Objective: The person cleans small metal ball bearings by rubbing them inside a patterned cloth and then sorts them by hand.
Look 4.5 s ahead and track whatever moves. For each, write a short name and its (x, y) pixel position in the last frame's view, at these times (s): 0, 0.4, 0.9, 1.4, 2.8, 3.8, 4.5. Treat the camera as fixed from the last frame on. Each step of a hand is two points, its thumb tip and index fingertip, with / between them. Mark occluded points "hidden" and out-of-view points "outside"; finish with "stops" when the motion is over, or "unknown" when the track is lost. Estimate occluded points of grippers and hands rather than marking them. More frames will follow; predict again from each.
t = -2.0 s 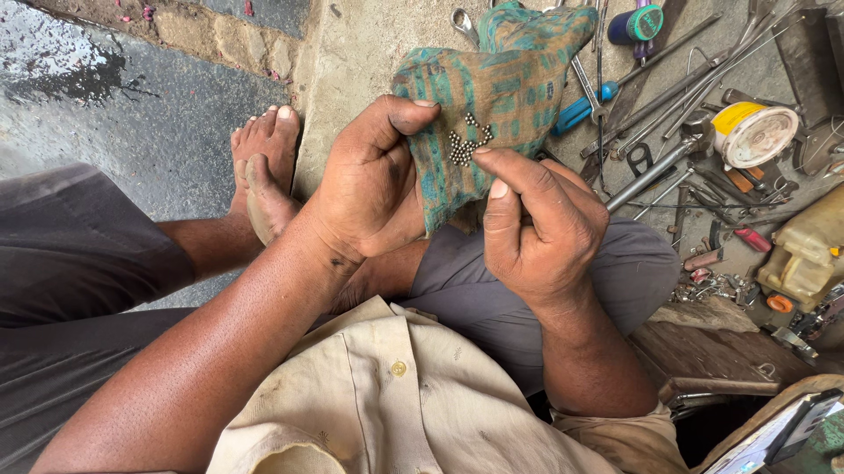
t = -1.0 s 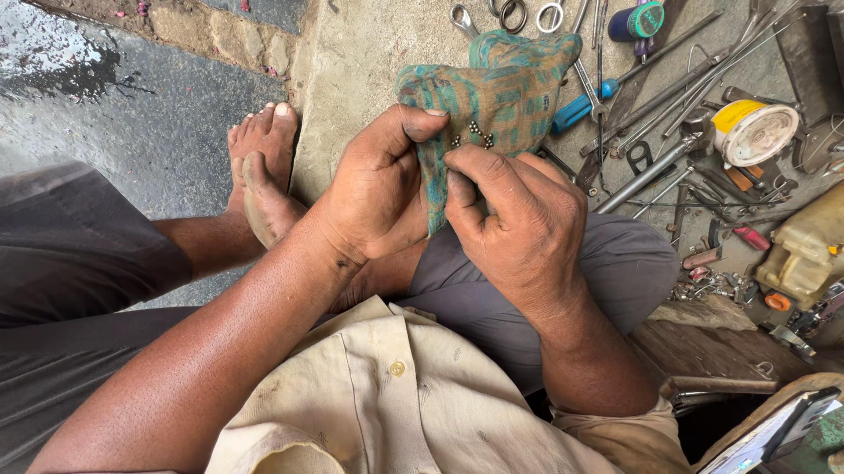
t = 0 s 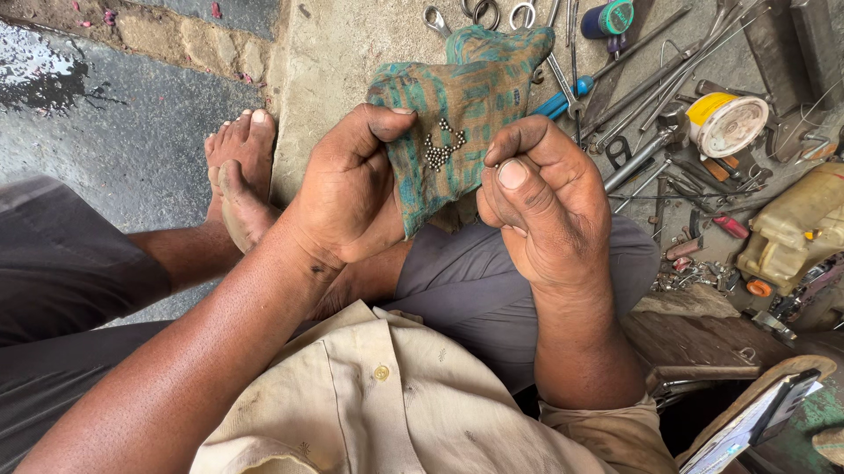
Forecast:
right hand: (512, 167)/(494, 165) (516, 171)/(498, 172) (539, 159)/(525, 160) (451, 190)/(430, 155) (490, 161)/(480, 127) (463, 181)/(442, 143) (482, 175)/(473, 140)

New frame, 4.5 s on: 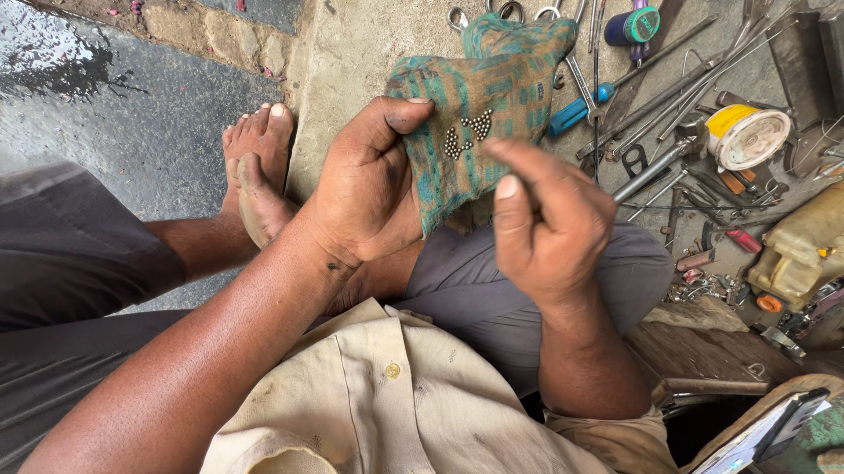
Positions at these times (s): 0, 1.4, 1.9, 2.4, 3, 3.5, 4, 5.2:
left hand: (419, 97)/(479, 96) (420, 100)/(482, 100) (422, 101)/(478, 100) (419, 100)/(481, 101) (420, 97)/(476, 99) (424, 99)/(470, 116) (424, 106)/(482, 106) (425, 100)/(478, 104)
right hand: (507, 175)/(499, 139) (499, 173)/(484, 149) (499, 165)/(493, 124) (519, 158)/(519, 127) (503, 164)/(498, 129) (486, 171)/(465, 131) (503, 161)/(497, 124) (495, 156)/(501, 127)

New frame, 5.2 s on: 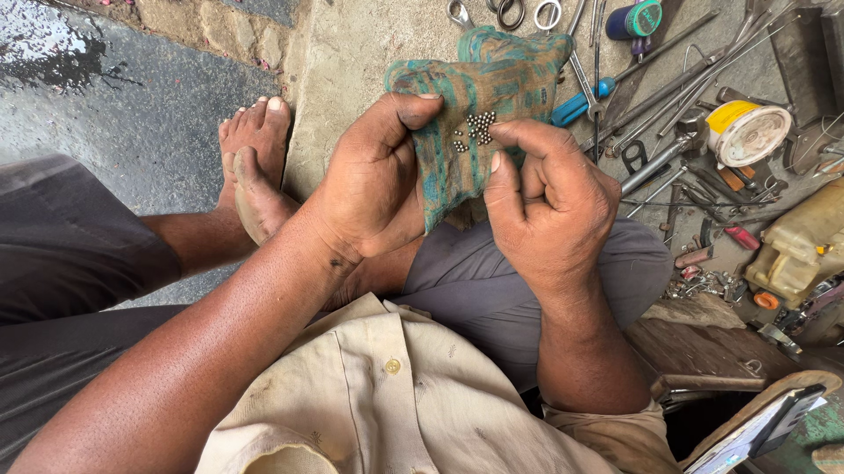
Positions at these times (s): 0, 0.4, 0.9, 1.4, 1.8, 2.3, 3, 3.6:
teal and brown patterned cloth: (476, 105) (476, 104) (471, 104) (477, 103) (479, 102) (478, 104) (485, 104) (474, 87)
cluster of small steel ball bearings: (477, 129) (479, 127) (478, 127) (480, 128) (485, 129) (474, 123) (477, 127) (468, 112)
left hand: (426, 95)/(480, 100) (426, 98)/(485, 105) (427, 99)/(479, 103) (430, 102)/(481, 106) (433, 91)/(478, 112) (428, 98)/(486, 95) (425, 99)/(481, 99) (410, 86)/(475, 83)
right hand: (497, 153)/(504, 124) (482, 160)/(483, 136) (465, 163)/(468, 141) (470, 170)/(484, 154) (497, 167)/(509, 163) (594, 159)/(571, 161) (599, 165)/(578, 171) (533, 152)/(530, 120)

